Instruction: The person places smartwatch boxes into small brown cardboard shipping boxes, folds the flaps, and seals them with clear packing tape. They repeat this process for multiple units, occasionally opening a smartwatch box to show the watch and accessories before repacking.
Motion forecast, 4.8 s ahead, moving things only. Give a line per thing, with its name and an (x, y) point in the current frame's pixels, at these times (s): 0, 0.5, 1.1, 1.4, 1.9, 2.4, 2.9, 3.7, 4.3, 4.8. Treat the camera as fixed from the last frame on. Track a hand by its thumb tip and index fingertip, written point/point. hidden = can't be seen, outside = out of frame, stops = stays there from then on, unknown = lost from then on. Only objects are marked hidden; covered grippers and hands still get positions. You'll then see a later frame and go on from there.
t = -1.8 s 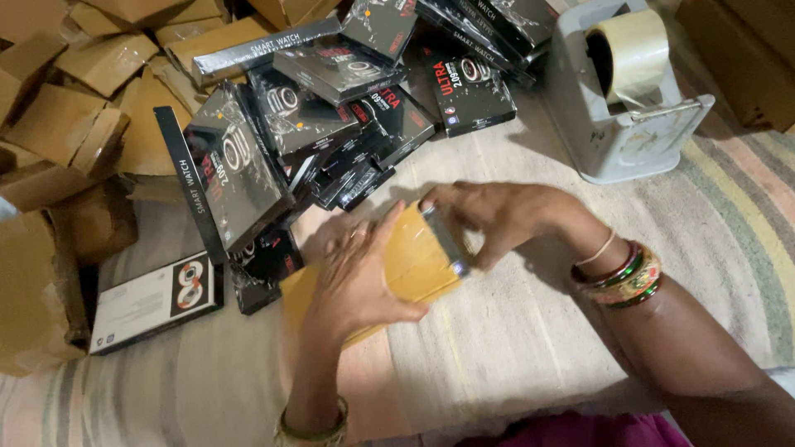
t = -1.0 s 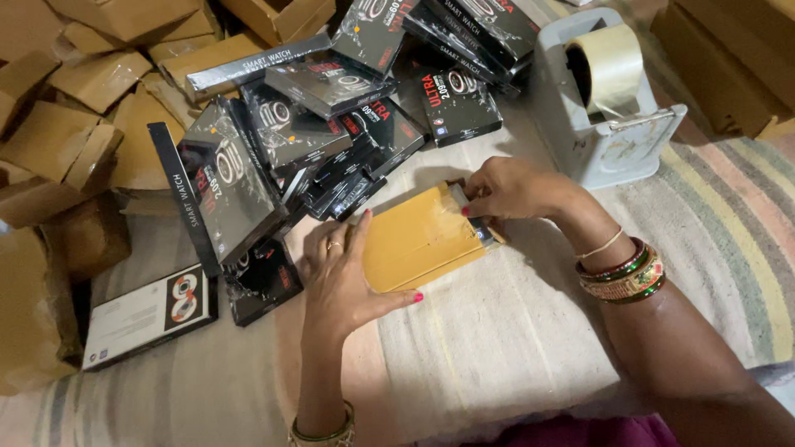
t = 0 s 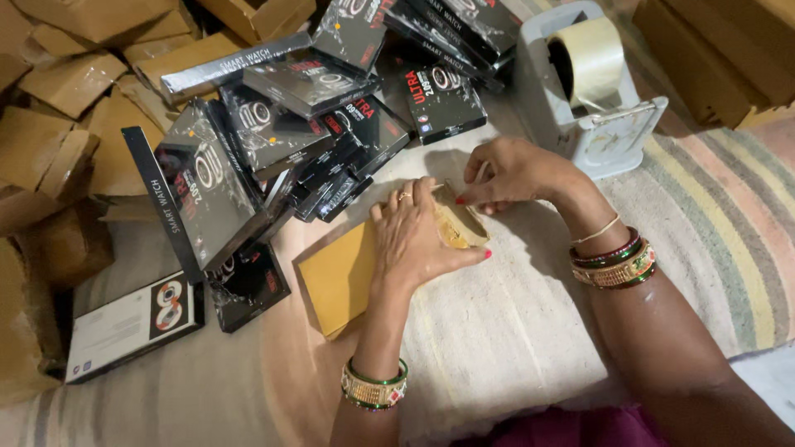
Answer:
small brown cardboard shipping box: (388, 258) (381, 262) (380, 261) (379, 263) (381, 264) (383, 261) (382, 263) (397, 263) (378, 281) (379, 280)
strip of clear tape: hidden hidden hidden hidden hidden (639, 91) (632, 127) (402, 181) (356, 194) (371, 199)
left hand: (482, 257)/(431, 180) (467, 276)/(423, 190) (448, 285)/(411, 185) (450, 285)/(429, 187) (463, 269)/(441, 197) (464, 269)/(443, 197) (464, 267)/(443, 196) (439, 233)/(361, 166) (383, 242)/(339, 185) (398, 235)/(331, 191)
right hand: (466, 207)/(476, 188) (455, 202)/(452, 205) (457, 211)/(451, 208) (453, 212)/(444, 208) (590, 101)/(623, 91) (670, 89)/(669, 93) (632, 145)/(639, 149) (455, 188)/(458, 174) (373, 213)/(376, 202) (373, 222)/(409, 167)

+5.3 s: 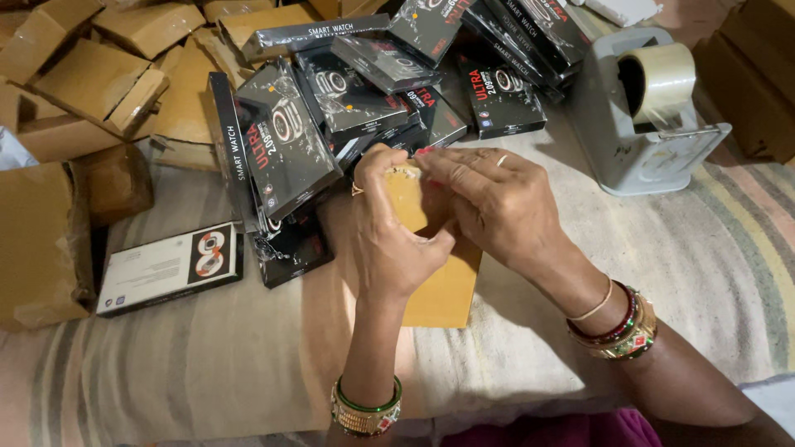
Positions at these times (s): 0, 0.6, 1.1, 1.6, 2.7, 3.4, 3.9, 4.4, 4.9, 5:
small brown cardboard shipping box: (437, 248) (449, 244) (463, 237) (460, 238) (445, 209) (429, 220) hidden hidden hidden hidden
strip of clear tape: (410, 171) (439, 163) hidden hidden hidden hidden hidden hidden hidden hidden
black smartwatch box: (286, 137) (286, 137) (286, 137) (286, 137) (286, 137) (286, 137) (286, 137) (286, 137) (279, 145) (322, 160)
left hand: (450, 215)/(398, 153) (479, 219)/(431, 143) (461, 252)/(403, 208) (434, 277)/(378, 254) (419, 244)/(392, 218) (402, 248)/(358, 223) (398, 250)/(374, 228) (377, 252)/(352, 231) (278, 205)/(291, 197) (311, 231)/(318, 221)
right hand: (452, 192)/(427, 156) (466, 169)/(458, 151) (507, 181)/(501, 149) (505, 185)/(507, 148) (445, 223)/(440, 184) (483, 249)/(459, 178) (687, 148)/(753, 65) unknown

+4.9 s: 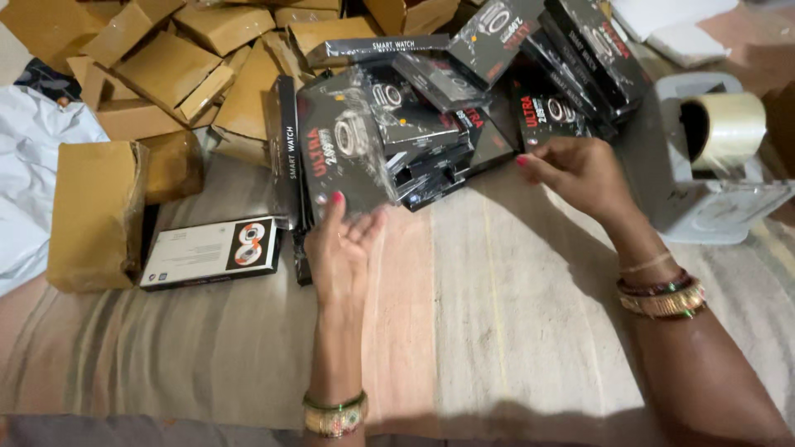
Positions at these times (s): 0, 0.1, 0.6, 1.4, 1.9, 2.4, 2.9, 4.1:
black smartwatch box: (348, 143) (388, 163) (512, 246) (517, 245) (620, 140) (586, 128) (579, 119) (626, 173)
small brown cardboard shipping box: (168, 75) (168, 75) (168, 75) (178, 71) (439, 251) (520, 268) (498, 264) (505, 259)
left hand: (339, 200)/(350, 193) (367, 229)/(373, 220) (423, 202)/(414, 185) (166, 83)/(187, 93) (488, 295)/(507, 300) (583, 318)/(580, 238) (567, 225)/(542, 213) (581, 276)/(597, 266)
right hand: (526, 159)/(526, 164) (548, 144)/(542, 153) (531, 267)/(497, 204) (542, 272)/(489, 201) (634, 173)/(604, 90) (641, 102)/(636, 106) (643, 105)/(661, 82) (660, 189)/(728, 157)

